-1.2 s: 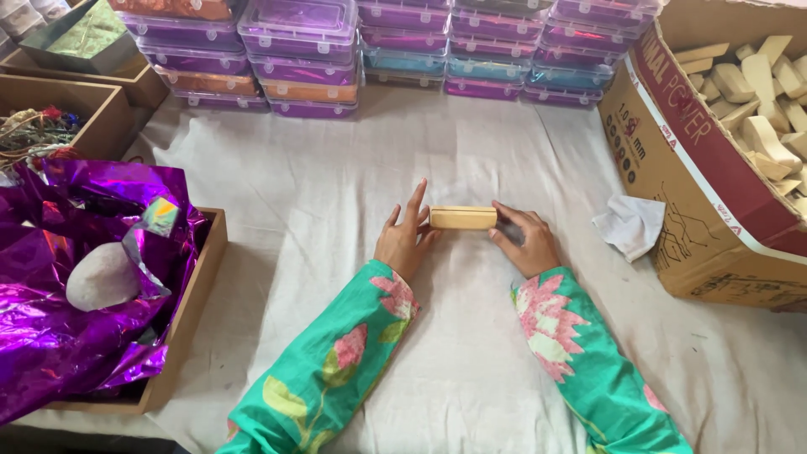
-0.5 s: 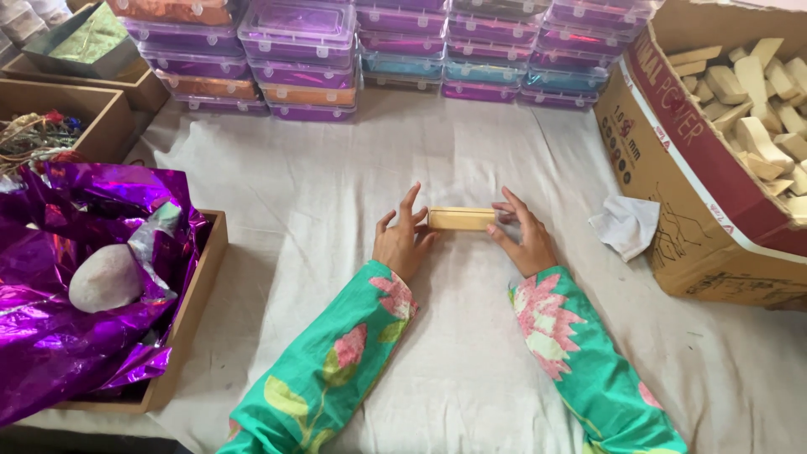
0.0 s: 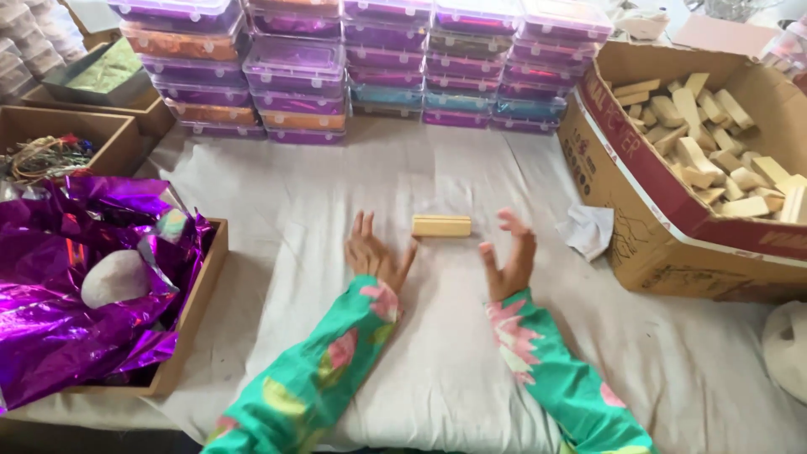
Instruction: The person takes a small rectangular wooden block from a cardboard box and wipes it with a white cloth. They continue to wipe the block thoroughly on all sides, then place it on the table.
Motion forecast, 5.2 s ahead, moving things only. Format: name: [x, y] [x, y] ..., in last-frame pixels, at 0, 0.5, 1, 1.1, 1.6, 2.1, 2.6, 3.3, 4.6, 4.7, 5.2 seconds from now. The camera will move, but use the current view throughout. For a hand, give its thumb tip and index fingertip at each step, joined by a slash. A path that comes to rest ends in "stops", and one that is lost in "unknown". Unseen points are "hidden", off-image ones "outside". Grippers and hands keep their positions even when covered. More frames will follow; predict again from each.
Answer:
crumpled purple foil sheet: [88, 290] [88, 290] [88, 290] [88, 290] [102, 279] [116, 270] [127, 267] [113, 277] [113, 272] [115, 272] [109, 269]
left hand: [418, 243]/[369, 213] outside/[460, 442] [356, 436]/[357, 402] [324, 402]/[325, 372] [144, 311]/[110, 286] [70, 292]/[22, 268] [68, 262]/[39, 219] [150, 373]/[132, 372] [113, 308]/[97, 309] [116, 309]/[95, 309] [164, 370]/[156, 368]
right hand: [481, 245]/[504, 214] [371, 319]/[370, 274] [382, 318]/[378, 277] [383, 317]/[378, 277] [384, 320]/[379, 281] [387, 322]/[380, 282] stops

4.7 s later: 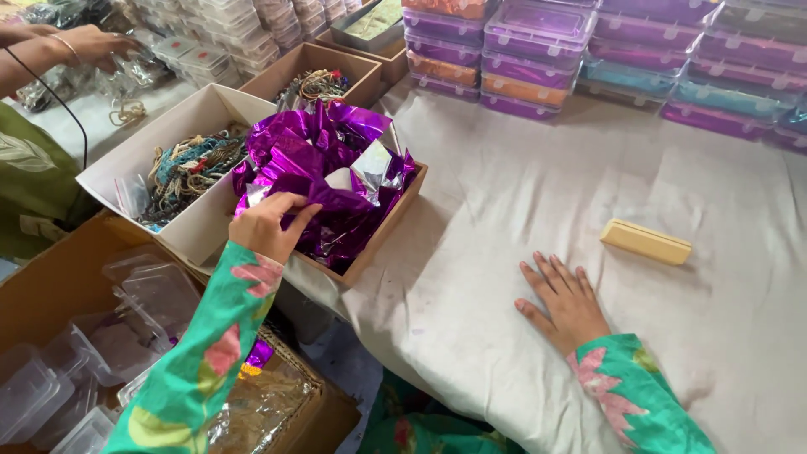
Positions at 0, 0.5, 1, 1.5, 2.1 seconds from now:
smooth gray stone: [340, 183] [340, 183] [340, 183] [338, 181] [322, 172]
left hand: [316, 207]/[303, 202] [331, 265]/[326, 262] [352, 187]/[332, 153] [354, 186]/[339, 168] [334, 196]/[319, 149]
right hand: [521, 306]/[525, 266] [521, 306]/[526, 266] [522, 306]/[526, 267] [478, 312]/[480, 265] [340, 261]/[339, 236]

